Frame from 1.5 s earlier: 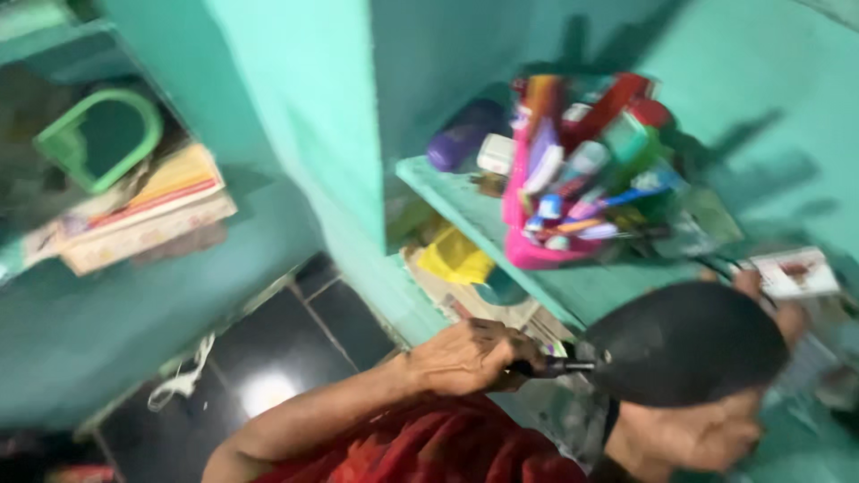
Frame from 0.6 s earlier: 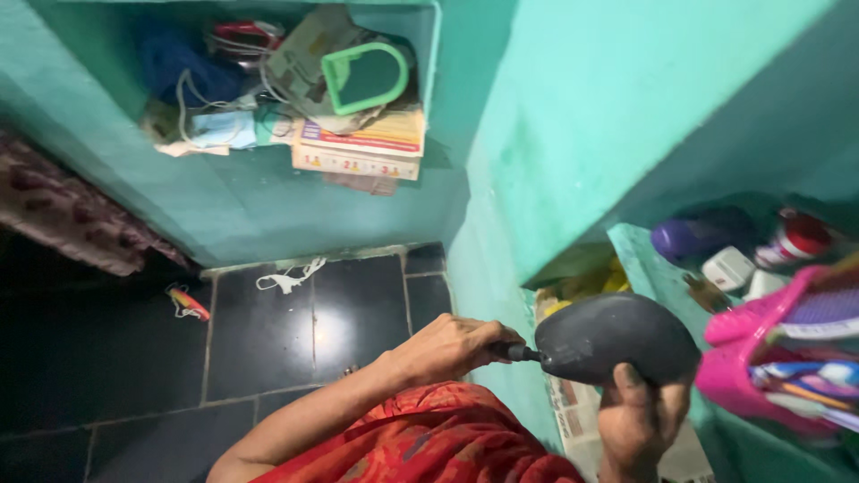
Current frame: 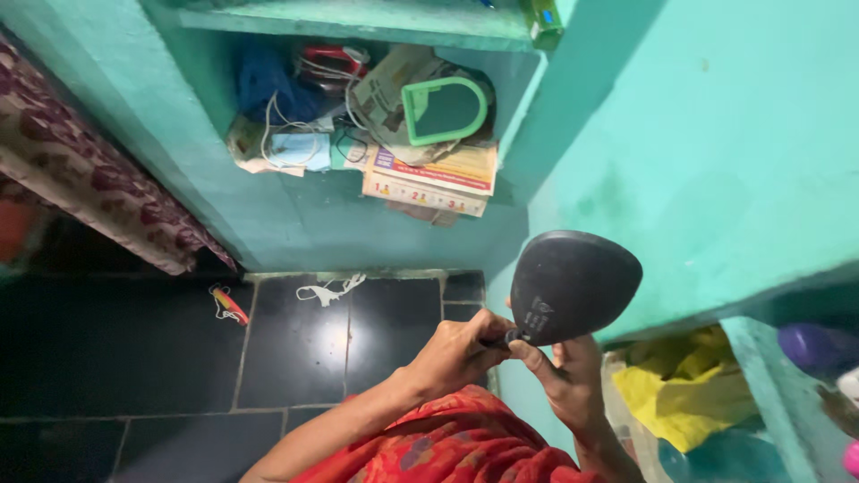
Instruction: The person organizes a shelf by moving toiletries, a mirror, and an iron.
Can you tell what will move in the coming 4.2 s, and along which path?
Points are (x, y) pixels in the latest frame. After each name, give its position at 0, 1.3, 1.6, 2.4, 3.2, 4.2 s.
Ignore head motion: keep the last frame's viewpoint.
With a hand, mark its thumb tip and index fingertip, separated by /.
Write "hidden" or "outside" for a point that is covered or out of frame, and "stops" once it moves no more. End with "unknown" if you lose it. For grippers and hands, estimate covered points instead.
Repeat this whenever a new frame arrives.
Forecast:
black rear-view mirror with stem: (572, 288) (350, 100) (404, 16) outside outside outside
folded grey newspaper sheet: (389, 94) (389, 94) (389, 94) (389, 94) (389, 94) (368, 93)
left hand: (510, 355)/(502, 329) (379, 225)/(368, 199) (409, 155)/(401, 120) (449, 61)/(433, 52) (478, 36)/(480, 19) (331, 94)/(316, 63)
right hand: (516, 348)/(521, 312) (355, 194)/(360, 182) (396, 114)/(391, 109) (458, 47)/(446, 47) (471, 109)/(472, 100) (412, 141)/(408, 128)

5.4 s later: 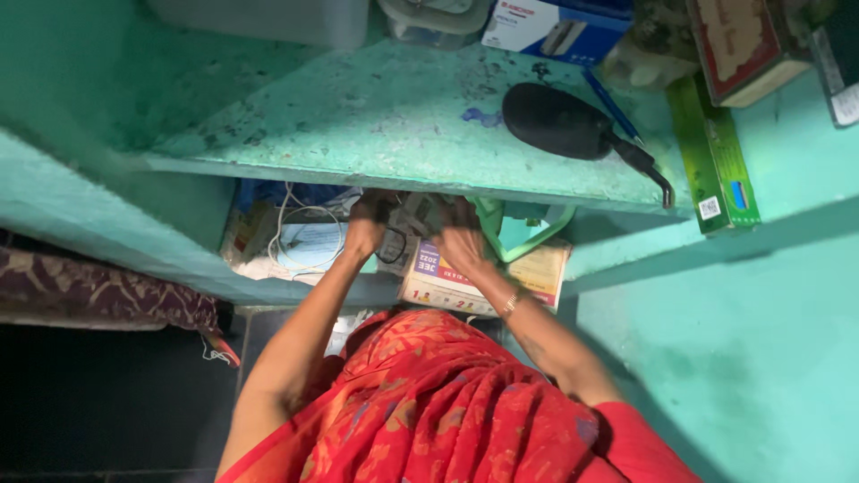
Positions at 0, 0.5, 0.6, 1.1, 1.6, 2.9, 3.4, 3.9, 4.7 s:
red and white iron with cord: hidden hidden hidden hidden hidden (346, 413) (384, 400) (457, 477) (506, 336)
folded grey newspaper sheet: (432, 217) (428, 244) (418, 264) outside stops
left hand: (384, 207)/(391, 198) (316, 191)/(309, 181) (328, 220)/(323, 211) (403, 357)/(408, 340) (383, 388)/(382, 365) (314, 342)/(373, 338) (318, 393)/(388, 354) (343, 442)/(424, 375) outside
right hand: (434, 237)/(438, 196) (440, 219)/(439, 200) (425, 194)/(423, 173) (404, 162)/(405, 144) (428, 169)/(431, 153) (368, 442)/(363, 433) (460, 432)/(444, 396) outside (621, 438)/(642, 470)

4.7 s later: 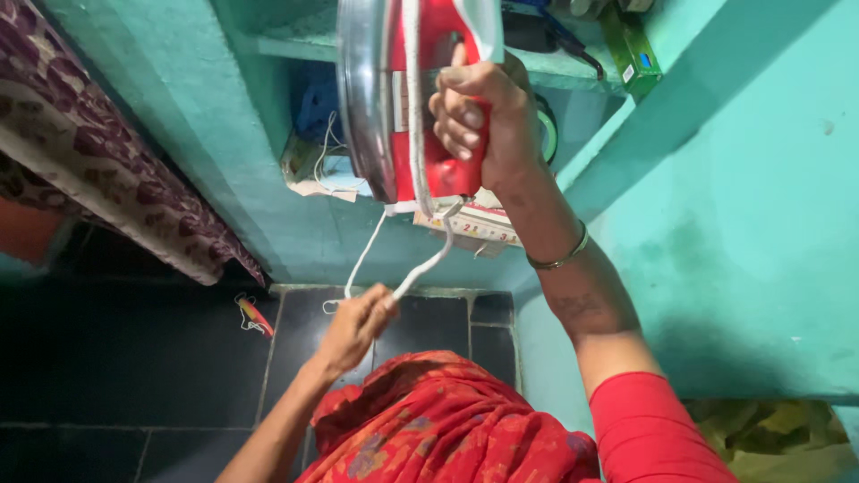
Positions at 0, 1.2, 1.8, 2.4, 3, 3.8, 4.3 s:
red and white iron with cord: (416, 94) (491, 129) (461, 205) (380, 316) (475, 222) (491, 241) (402, 315)
left hand: (390, 300)/(390, 316) (354, 421)/(331, 425) (292, 370)/(267, 369) (320, 200)/(316, 210) (459, 318)/(462, 326) (361, 301)/(345, 286) (353, 230)/(358, 218)
right hand: (452, 67)/(473, 107) (521, 114)/(527, 115) (472, 199)/(479, 198) (414, 316)/(419, 319) (533, 231)/(509, 232) (515, 248)/(515, 251) (427, 340)/(430, 320)

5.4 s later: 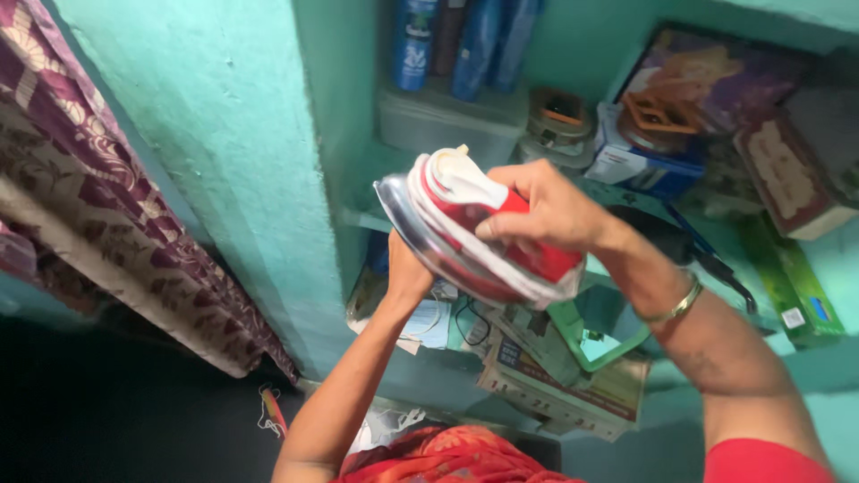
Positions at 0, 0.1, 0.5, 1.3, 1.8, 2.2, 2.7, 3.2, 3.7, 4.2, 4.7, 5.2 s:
red and white iron with cord: (476, 231) (472, 211) (455, 185) (449, 189) (447, 190) (450, 190) (446, 188) (453, 184) (457, 181) (456, 182) (455, 178) (463, 177)
left hand: (449, 229)/(438, 207) (445, 219)/(423, 188) (419, 216)/(416, 196) (375, 148)/(387, 121) (398, 116)/(378, 68) (415, 103)/(398, 53) (419, 108)/(412, 79) (417, 132)/(414, 107) (438, 193)/(395, 133) (441, 196)/(376, 140) (438, 201)/(394, 144) (443, 204)/(411, 152)
right hand: (479, 230)/(476, 217) (475, 201)/(474, 193) (447, 168)/(448, 157) (462, 172)/(460, 155) (451, 176)/(450, 152) (424, 172)/(434, 133) (439, 114)/(452, 63) (441, 134)/(439, 127) (457, 177)/(453, 141) (456, 176)/(467, 162) (501, 228)/(539, 178) (486, 237)/(528, 194)

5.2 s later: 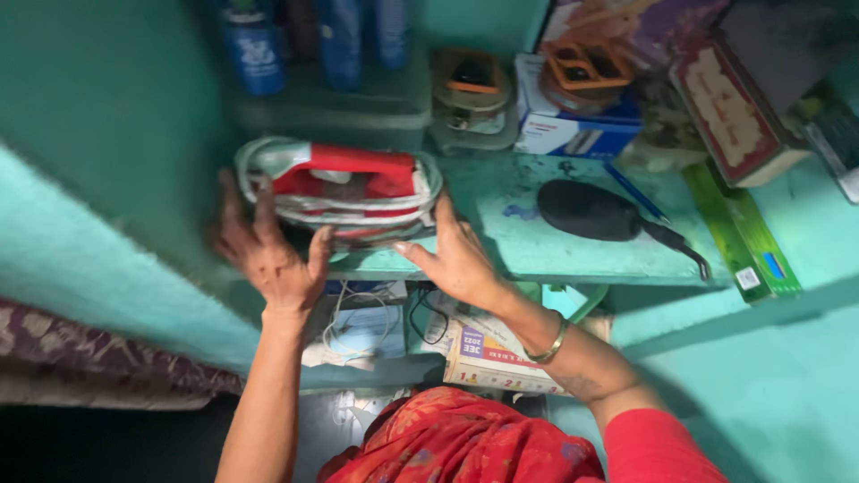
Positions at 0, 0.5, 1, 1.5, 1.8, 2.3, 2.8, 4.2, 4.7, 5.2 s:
black rear-view mirror with stem: (597, 213) (597, 213) (578, 191) (589, 193) (515, 145) (302, 121) (304, 114) (349, 112) (344, 110) (345, 105)
left hand: (332, 228)/(264, 182) (339, 230)/(256, 189) (379, 269)/(315, 227) (300, 220)/(231, 183) (312, 218)/(242, 184) (322, 216)/(242, 188) (321, 217)/(241, 187) (321, 221)/(239, 186) (323, 225)/(242, 187) (327, 226)/(247, 191)
right hand: (399, 243)/(434, 173) (427, 222)/(468, 164) (617, 213)/(622, 180) (625, 216)/(634, 204) (565, 169)/(571, 152) (350, 125)/(350, 107) (356, 131)/(357, 108) (411, 141)/(414, 112) (409, 133)/(402, 113) (408, 118)/(406, 95)

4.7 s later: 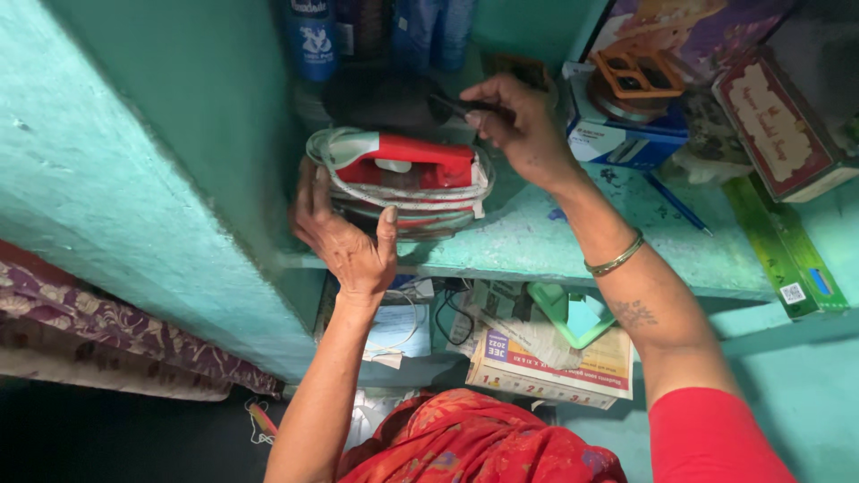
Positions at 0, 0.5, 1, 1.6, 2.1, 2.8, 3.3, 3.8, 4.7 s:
red and white iron with cord: (400, 180) (405, 181) (403, 182) (381, 182) stops
green-framed arched mirror: (574, 313) (574, 313) (574, 313) (574, 313) (574, 313) (575, 302) (584, 308) (454, 350) (292, 444)
blue plastic bag: (411, 286) (411, 286) (411, 286) (411, 286) (411, 286) (411, 286) (411, 286) (411, 286) (372, 279)
left hand: (395, 208)/(320, 169) (399, 209)/(324, 173) (398, 211)/(323, 173) (369, 213)/(296, 200) (379, 263)/(323, 243) (428, 326)/(410, 310) (416, 352)/(402, 342) (427, 387)/(416, 375) outside
right hand: (473, 120)/(467, 99) (468, 105)/(468, 82) (466, 112)/(467, 87) (507, 279)/(511, 267) (668, 305)/(670, 299) (581, 334)/(586, 326) (590, 327)/(597, 317) (495, 366)/(483, 349) (406, 279)/(398, 253)

